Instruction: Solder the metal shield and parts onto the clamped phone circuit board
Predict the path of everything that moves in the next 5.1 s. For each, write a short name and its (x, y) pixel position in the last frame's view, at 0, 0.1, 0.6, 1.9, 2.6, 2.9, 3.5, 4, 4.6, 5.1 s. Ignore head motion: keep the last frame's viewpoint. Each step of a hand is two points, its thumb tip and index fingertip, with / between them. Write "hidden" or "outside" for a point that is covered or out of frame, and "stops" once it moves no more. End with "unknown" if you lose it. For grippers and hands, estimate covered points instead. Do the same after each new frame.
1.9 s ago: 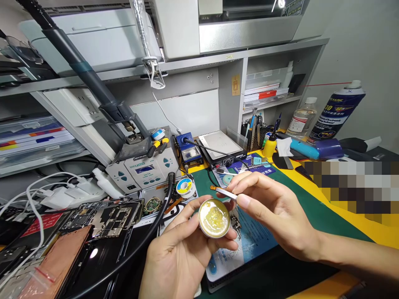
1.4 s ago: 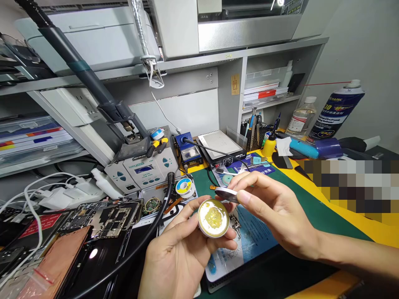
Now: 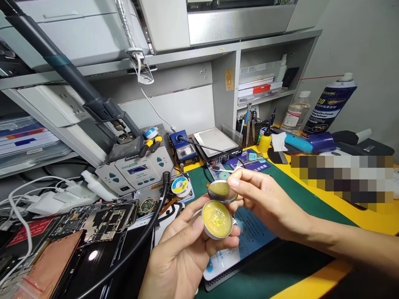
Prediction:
right hand: (227, 181)/(230, 193) (226, 183)/(229, 195) (222, 182)/(227, 195) (226, 183)/(227, 198) (231, 181)/(228, 196) (231, 180)/(229, 196) (227, 187)/(225, 202) (231, 187)/(226, 200) (231, 187)/(229, 201) (230, 188)/(227, 205)

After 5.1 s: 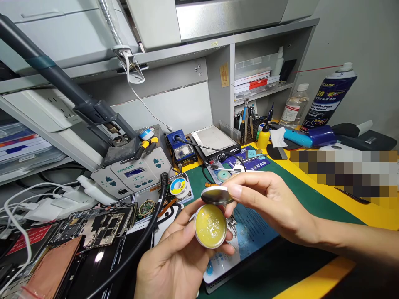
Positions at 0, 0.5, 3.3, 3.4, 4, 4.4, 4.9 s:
round tin of yellow flux paste: (210, 226) (211, 224) (178, 208) (179, 207) (172, 202) (174, 203) (182, 210)
left hand: (195, 217)/(212, 198) (198, 214)/(212, 201) (168, 206)/(176, 196) (168, 205)/(178, 196) (164, 203)/(172, 191) (166, 204)/(172, 191) (171, 204)/(185, 194)
right hand: (226, 189)/(224, 207) (222, 173)/(226, 193) (232, 163)/(228, 156) (233, 163)/(228, 156) (241, 163)/(237, 158) (240, 163)/(236, 157) (241, 157)/(240, 152)

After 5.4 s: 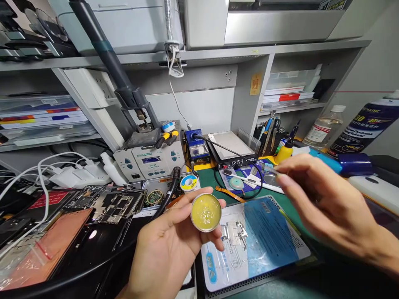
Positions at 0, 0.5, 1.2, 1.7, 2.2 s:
round tin of yellow flux paste: (206, 213) (218, 221) (217, 211) (201, 195) (216, 212)
silver metal tweezers: (272, 171) (242, 226) (247, 218) (272, 185) (253, 217)
left hand: (192, 200)/(213, 193) (204, 214)/(218, 199) (214, 212)/(211, 192) (196, 196)/(202, 184) (214, 216)/(207, 193)
right hand: (279, 181)/(276, 177) (255, 233)/(240, 222) (260, 226)/(250, 220) (268, 192)/(256, 182) (253, 224)/(241, 220)

